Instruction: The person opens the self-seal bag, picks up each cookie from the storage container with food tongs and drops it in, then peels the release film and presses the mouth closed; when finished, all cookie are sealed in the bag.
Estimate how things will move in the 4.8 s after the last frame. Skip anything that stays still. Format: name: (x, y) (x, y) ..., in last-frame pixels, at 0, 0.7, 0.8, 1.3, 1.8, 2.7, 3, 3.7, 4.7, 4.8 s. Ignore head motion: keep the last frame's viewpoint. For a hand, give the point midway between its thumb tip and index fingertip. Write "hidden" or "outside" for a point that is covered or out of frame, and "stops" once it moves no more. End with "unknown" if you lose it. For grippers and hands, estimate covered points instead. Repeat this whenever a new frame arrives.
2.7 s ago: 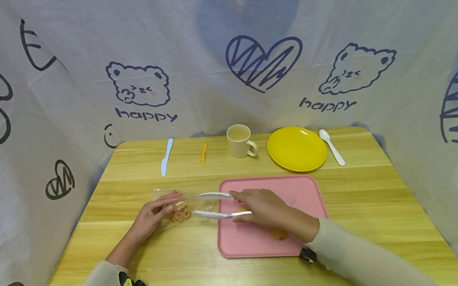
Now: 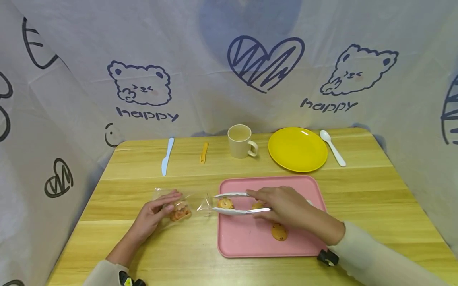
white and metal food tongs: (255, 203) (228, 201) (224, 202) (217, 207) (209, 206) (211, 203) (209, 204) (219, 203) (258, 211) (262, 212)
round swirl cookie: (225, 204) (202, 205) (199, 206) (191, 213) (184, 213) (184, 207) (182, 207) (187, 209) stops
right hand: (247, 200) (223, 199) (220, 200) (212, 205) (206, 203) (205, 200) (203, 201) (216, 200) (250, 207) (255, 207)

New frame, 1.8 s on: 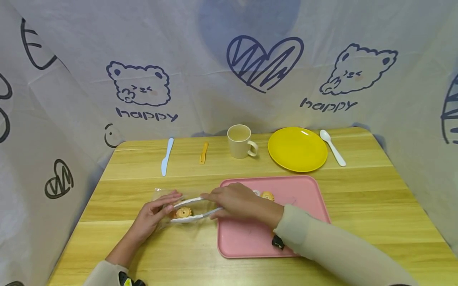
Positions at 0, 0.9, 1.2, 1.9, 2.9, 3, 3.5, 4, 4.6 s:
white and metal food tongs: (209, 206) (211, 203) (209, 204) (219, 203) (257, 211) (262, 212) (290, 205) (300, 202) (300, 201)
right hand: (205, 204) (205, 200) (203, 201) (215, 200) (250, 207) (255, 207) (279, 202) (289, 198) (289, 198)

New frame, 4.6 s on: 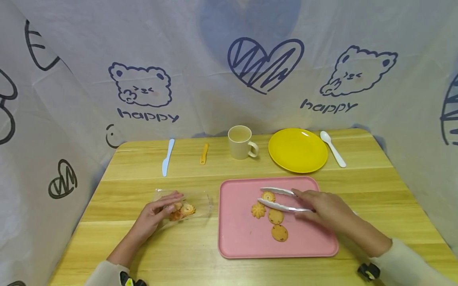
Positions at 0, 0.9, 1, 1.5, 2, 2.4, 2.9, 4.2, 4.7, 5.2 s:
white and metal food tongs: (300, 202) (295, 201) (293, 201) (274, 202) (247, 201) (233, 202) (216, 202) (211, 205) (219, 205) (226, 206)
round swirl cookie: (268, 197) (263, 196) (261, 197) (242, 201) (217, 202) (203, 205) (189, 203) (184, 206) (189, 205) (189, 206)
right hand: (289, 198) (284, 198) (282, 198) (264, 200) (240, 199) (225, 199) (211, 199) (206, 202) (215, 201) (222, 202)

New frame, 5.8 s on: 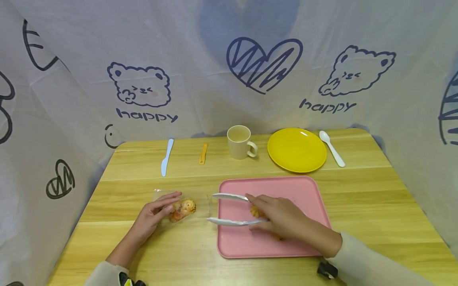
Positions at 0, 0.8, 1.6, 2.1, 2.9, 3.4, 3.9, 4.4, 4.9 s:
white and metal food tongs: (250, 211) (285, 212) (292, 213) (290, 212) (267, 205) (237, 203) (226, 204) (220, 203) (211, 207)
flower-shaped cookie: (256, 211) (256, 211) (257, 210) (256, 210) (234, 207) (206, 205) (194, 206) (190, 205) (184, 209)
right hand: (245, 208) (276, 208) (279, 208) (278, 208) (257, 203) (231, 200) (218, 201) (215, 200) (209, 202)

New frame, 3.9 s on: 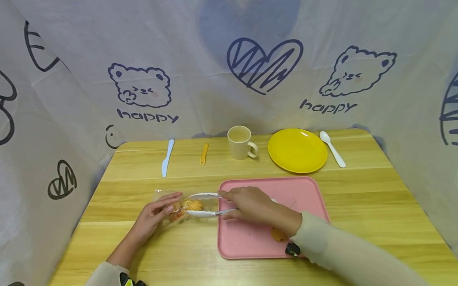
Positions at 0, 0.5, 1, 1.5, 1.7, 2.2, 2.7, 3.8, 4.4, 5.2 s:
white and metal food tongs: (226, 204) (220, 203) (211, 207) (213, 205) (210, 205) (207, 205) (219, 206) (275, 213) (306, 217) (307, 213)
flower-shaped cookie: (195, 207) (190, 205) (185, 209) stops
right hand: (219, 201) (216, 200) (209, 202) (209, 201) (206, 202) (204, 202) (215, 202) (269, 209) (297, 212) (297, 208)

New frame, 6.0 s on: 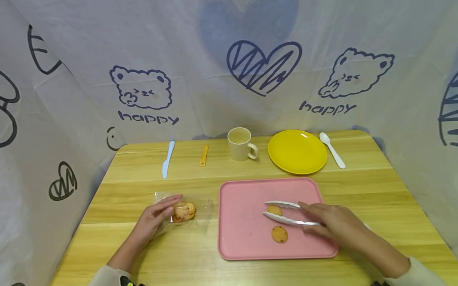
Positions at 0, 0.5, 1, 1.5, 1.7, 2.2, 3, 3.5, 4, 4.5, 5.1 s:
white and metal food tongs: (307, 215) (307, 214) (307, 212) (308, 212) (313, 212) (313, 211) (242, 207) (223, 208) (221, 207) (212, 209) (215, 207)
flat chocolate chip cookie: (274, 211) (275, 209) (277, 206) (277, 205) (281, 203) (281, 204) (212, 206) (194, 207) (192, 206) hidden hidden
right hand: (295, 211) (294, 210) (293, 208) (295, 208) (300, 207) (300, 207) (234, 205) (216, 205) (214, 205) (205, 206) (210, 204)

